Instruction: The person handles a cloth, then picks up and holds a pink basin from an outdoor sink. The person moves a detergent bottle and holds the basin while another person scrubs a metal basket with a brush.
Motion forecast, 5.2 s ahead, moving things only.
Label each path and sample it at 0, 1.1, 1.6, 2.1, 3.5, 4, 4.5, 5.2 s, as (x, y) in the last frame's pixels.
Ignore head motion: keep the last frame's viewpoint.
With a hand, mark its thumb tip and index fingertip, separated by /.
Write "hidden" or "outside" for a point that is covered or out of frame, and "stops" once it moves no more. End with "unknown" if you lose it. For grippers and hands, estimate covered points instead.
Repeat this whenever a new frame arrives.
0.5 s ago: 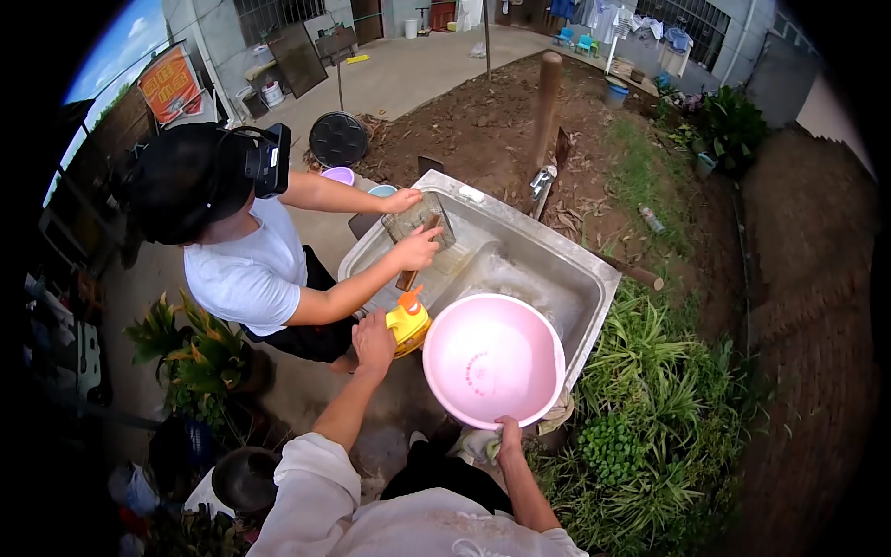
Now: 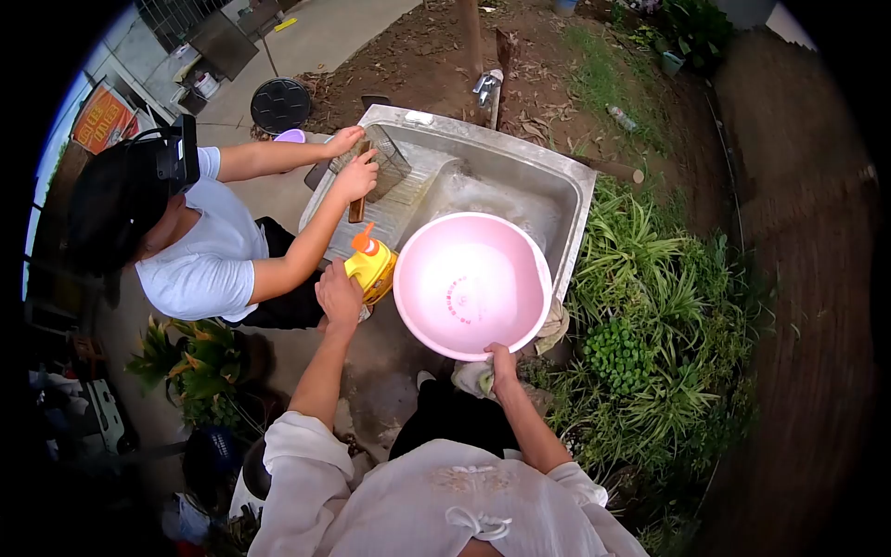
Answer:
pink plastic basin: (472, 285) (480, 257) (473, 248) (468, 230) (472, 232) (473, 235) (497, 275) (534, 264)
yellow detergent pump bottle: (370, 270) (370, 264) (371, 268) (367, 275) (368, 271) (367, 271) (375, 264) (369, 71)
pale green and white cloth: (475, 379) (523, 353) (533, 342) (549, 321) (548, 324) (545, 329) (541, 370) (498, 364)
left hand: (351, 277)/(343, 268) (359, 225)/(356, 236) (364, 224)/(362, 241) (361, 226)/(356, 243) (362, 218)/(359, 233) (362, 216)/(359, 230) (356, 262)/(371, 236) (347, 65)/(351, 55)
right hand: (488, 346)/(487, 343) (526, 317)/(527, 308) (532, 300)/(532, 294) (539, 276)/(538, 275) (538, 279)/(537, 274) (539, 284)/(537, 280) (548, 333)/(546, 328) (526, 335)/(529, 336)

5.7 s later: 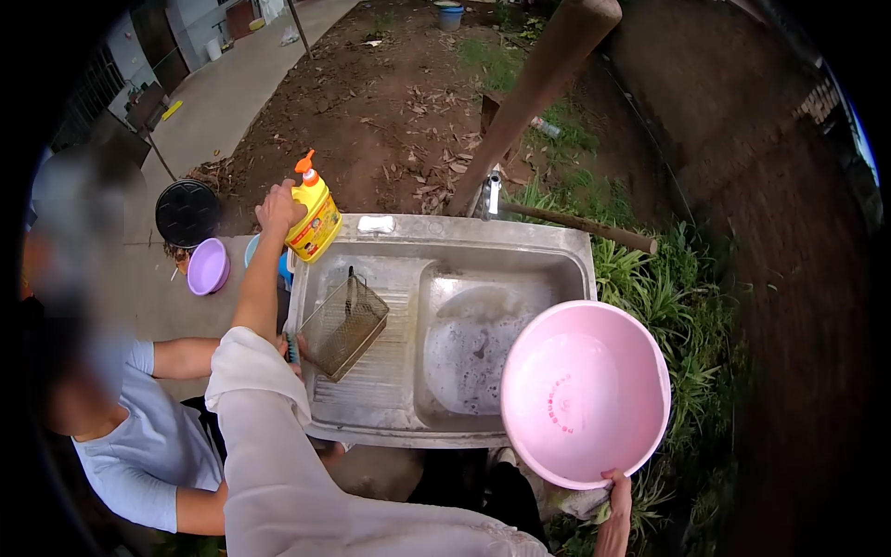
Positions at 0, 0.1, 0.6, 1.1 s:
pink plastic basin: (585, 394) (577, 391) (528, 385) (453, 511)
pale green and white cloth: (581, 501) (580, 499) (572, 481) (569, 511)
left hand: (294, 207)/(290, 184) (295, 203)/(285, 175) (413, 284)/(405, 255) outside/(452, 544)
right hand: (608, 471)/(606, 457) (603, 468)/(602, 456) (581, 449)/(578, 432) (539, 509)/(530, 487)

